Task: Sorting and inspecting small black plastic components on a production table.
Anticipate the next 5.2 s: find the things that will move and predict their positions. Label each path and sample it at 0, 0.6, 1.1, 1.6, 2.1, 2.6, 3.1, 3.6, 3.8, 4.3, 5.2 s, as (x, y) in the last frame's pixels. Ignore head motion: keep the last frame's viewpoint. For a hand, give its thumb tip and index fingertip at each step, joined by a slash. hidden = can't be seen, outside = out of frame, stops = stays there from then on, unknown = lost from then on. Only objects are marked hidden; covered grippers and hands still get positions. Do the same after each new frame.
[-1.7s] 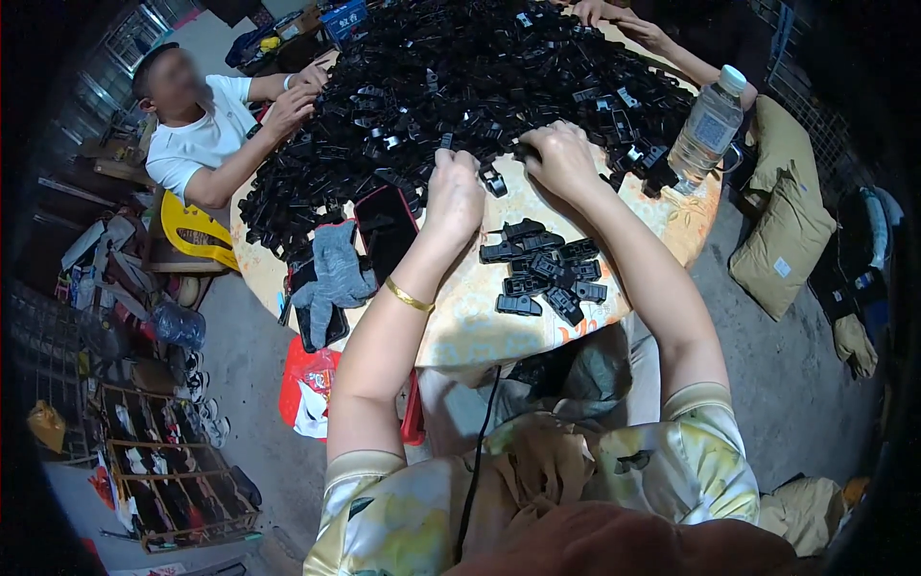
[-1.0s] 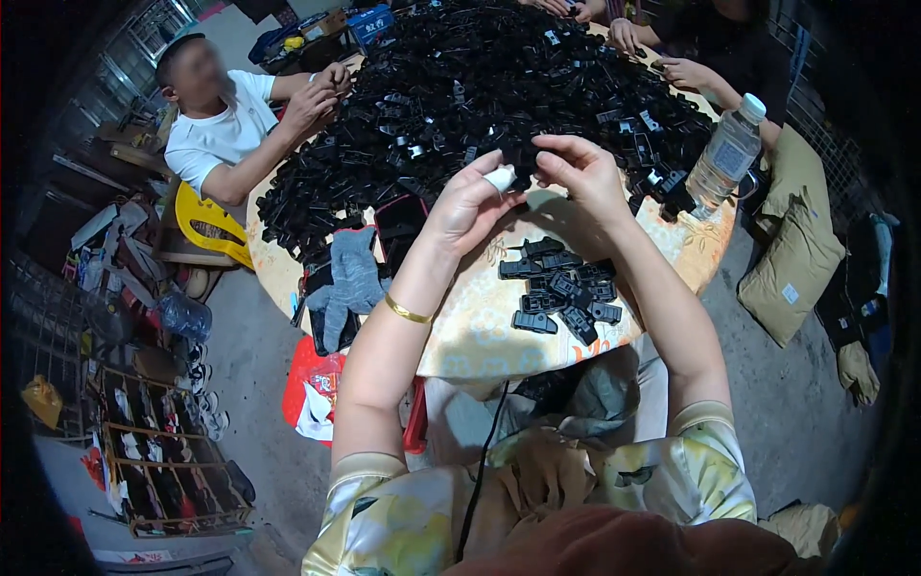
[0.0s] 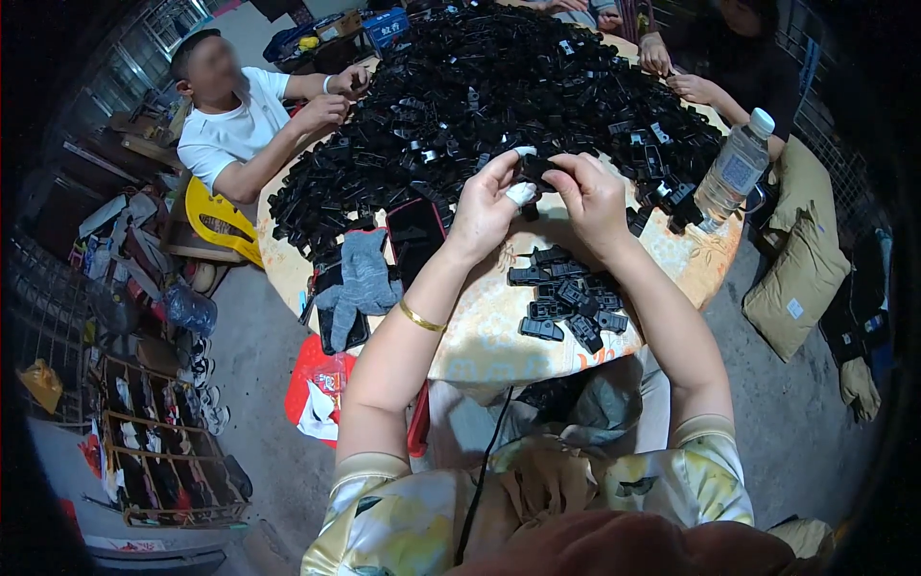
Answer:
black plastic clip: (531, 168) (522, 192) hidden hidden hidden hidden hidden hidden hidden hidden hidden
black plastic clip: hidden hidden (527, 207) (523, 171) (538, 190) (537, 189) (541, 192) (538, 191) (539, 195) hidden hidden
left hand: (531, 188)/(530, 152) (520, 184)/(520, 159) (522, 209)/(534, 187) (522, 173)/(530, 162) (525, 181)/(529, 161) (532, 189)/(530, 163) (554, 210)/(529, 159) (551, 211)/(536, 174) (543, 207)/(541, 185) (563, 250)/(564, 243) (528, 205)/(524, 192)
right hand: (552, 173)/(554, 162) (565, 162)/(563, 141) (573, 194)/(583, 178) (563, 160)/(559, 137) (552, 190)/(553, 175) (550, 181)/(557, 175) (553, 189)/(561, 175) (547, 196)/(556, 177) (584, 156)/(583, 147) (580, 218)/(586, 179) (571, 156)/(568, 132)

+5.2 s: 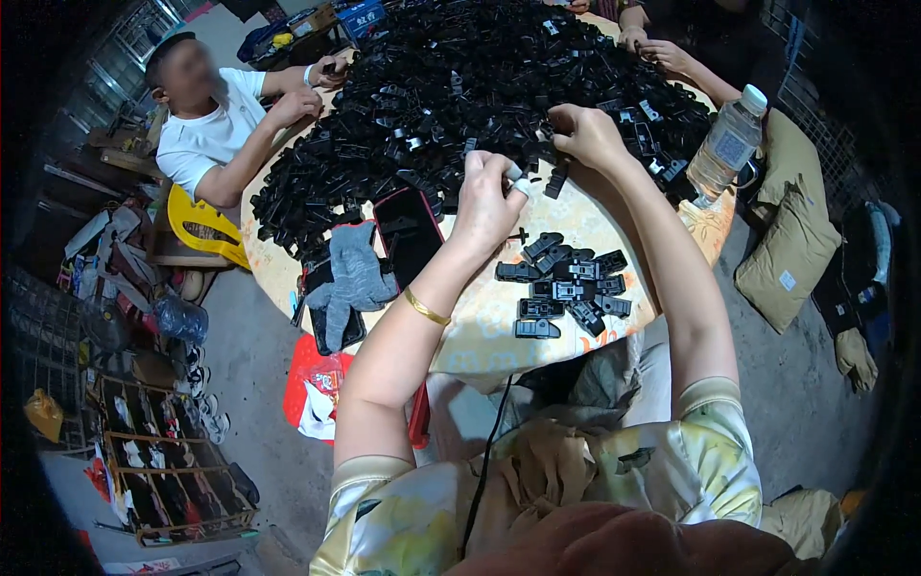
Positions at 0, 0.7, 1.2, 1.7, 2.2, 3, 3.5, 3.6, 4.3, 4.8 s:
black plastic clip: (560, 124) (522, 159) (513, 186) (544, 202) (568, 213) stops
black plastic clip: hidden hidden hidden hidden (554, 154) (513, 145) (514, 146) (517, 146) (566, 235) hidden
left hand: (518, 188)/(513, 174) (502, 150)/(518, 142) (507, 163)/(521, 170) (543, 212)/(549, 192) (542, 180)/(534, 174) (510, 168)/(505, 150) (512, 162)/(504, 136) (518, 161)/(505, 134) (571, 244)/(574, 216) (506, 192)/(504, 173)
right hand: (559, 136)/(555, 112) (546, 160)/(534, 132) (536, 189)/(514, 165) (566, 130)/(567, 102) (553, 161)/(552, 143) (530, 157)/(528, 131) (530, 163)/(527, 130) (532, 162)/(530, 125) (558, 131)/(551, 111) (535, 130)/(531, 123)

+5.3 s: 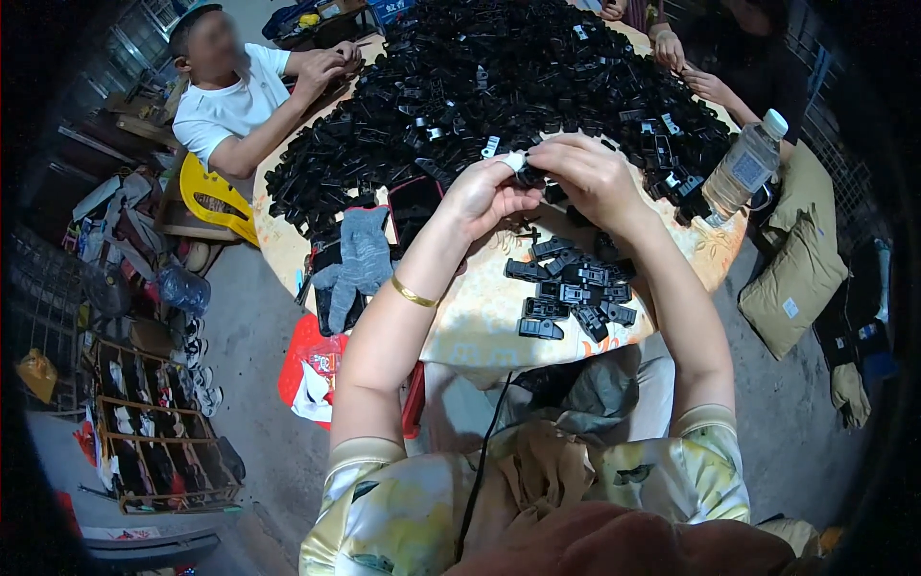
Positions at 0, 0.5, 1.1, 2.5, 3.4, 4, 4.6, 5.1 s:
black plastic clip: (531, 173) (539, 164) (557, 247) hidden hidden hidden hidden hidden
black plastic clip: hidden hidden hidden hidden (557, 174) (545, 183) (559, 186) (572, 186)
left hand: (511, 154)/(530, 161) (530, 182)/(539, 178) (548, 199)/(546, 181) (549, 206)/(548, 178) (546, 187)/(542, 163) (523, 155)/(538, 162) (549, 191)/(552, 181) (555, 199)/(558, 183)
right hand: (557, 172)/(536, 154) (562, 172)/(554, 132) (574, 232)/(568, 218) (512, 59)/(527, 38) (571, 145)/(568, 128) (568, 188)/(556, 166) (566, 194)/(554, 159) (600, 183)/(593, 157)

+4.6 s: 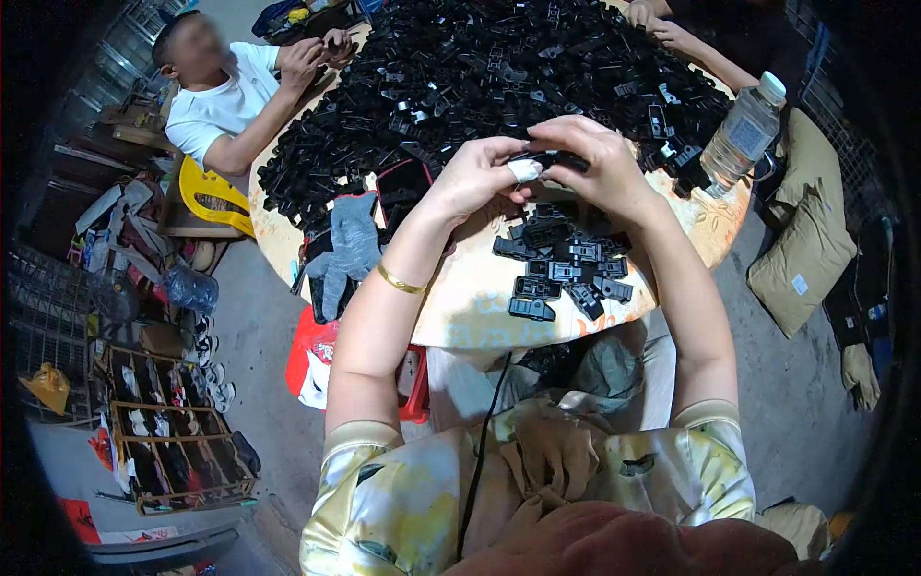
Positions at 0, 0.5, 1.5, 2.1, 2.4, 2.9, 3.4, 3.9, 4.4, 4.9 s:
black plastic clip: hidden hidden (531, 160) (534, 131) (536, 140) (528, 180) hidden hidden hidden hidden
black plastic clip: hidden hidden hidden hidden hidden hidden (567, 142) (542, 138) (548, 129) (540, 128)
left hand: (536, 165)/(540, 156) (544, 173)/(547, 157) (535, 172)/(526, 152) (535, 152)/(529, 128) (531, 141)/(530, 122) (545, 191)/(547, 158) (533, 163)/(534, 142) (542, 163)/(527, 138) (534, 139)/(537, 118) (534, 141)/(530, 112)
right hand: (554, 168)/(539, 132) (589, 155)/(582, 129) (570, 141)/(575, 125) (549, 141)/(549, 108) (540, 150)/(536, 109) (599, 136)/(600, 127) (570, 150)/(564, 131) (563, 131)/(557, 110) (546, 148)/(545, 124) (549, 145)/(552, 125)

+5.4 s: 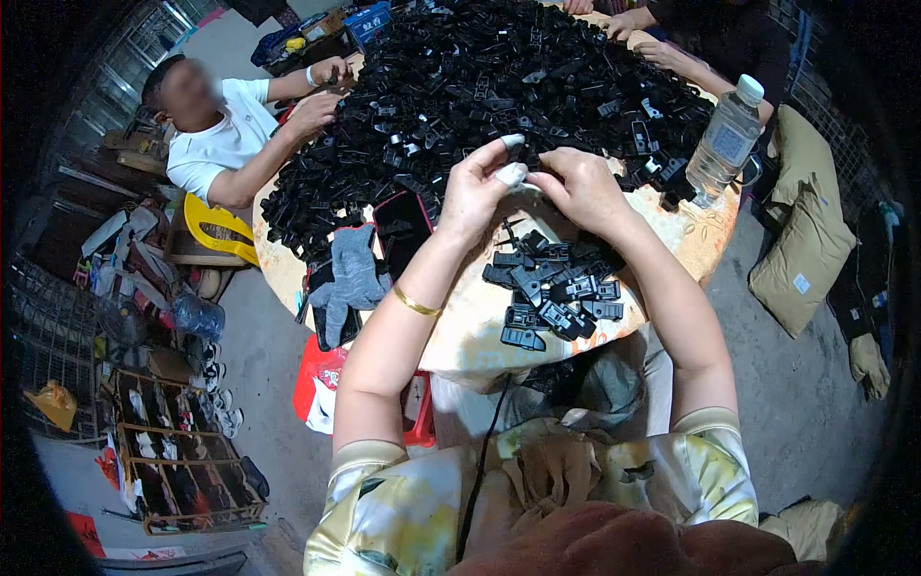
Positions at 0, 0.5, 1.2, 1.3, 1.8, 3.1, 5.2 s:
black plastic clip: (527, 160) (522, 165) (534, 219) hidden hidden hidden hidden
black plastic clip: hidden hidden hidden hidden (553, 177) (506, 159) hidden
left hand: (523, 169)/(519, 140) (536, 178)/(520, 145) (545, 222)/(543, 211) (545, 225)/(542, 219) (496, 183)/(502, 173) (512, 177)/(497, 150) (508, 162)/(502, 129)
right hand: (533, 177)/(543, 167) (535, 181)/(549, 176) (599, 206)/(610, 179) (586, 201)/(586, 174) (557, 196)/(558, 180) (515, 172)/(517, 152) (525, 157)/(527, 132)

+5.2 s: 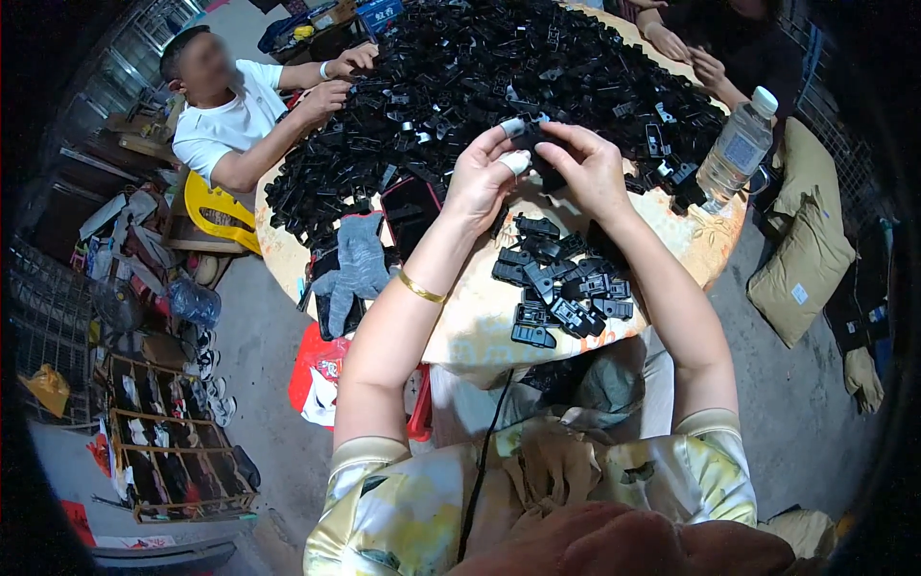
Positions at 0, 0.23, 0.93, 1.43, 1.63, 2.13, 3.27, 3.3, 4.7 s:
left hand: (523, 156)/(517, 124) (523, 157)/(514, 122) (512, 146)/(515, 120) (505, 209)/(481, 201) (503, 219)/(494, 207) (495, 156)/(497, 130) (541, 151)/(538, 127) (540, 152)/(537, 127) (487, 191)/(487, 176)
right hand: (541, 152)/(543, 127) (542, 153)/(542, 127) (569, 125)/(563, 109) (567, 188)/(559, 172) (556, 180)/(551, 160) (589, 112)/(590, 99) (557, 133)/(545, 127) (555, 133)/(545, 128) (553, 176)/(550, 158)

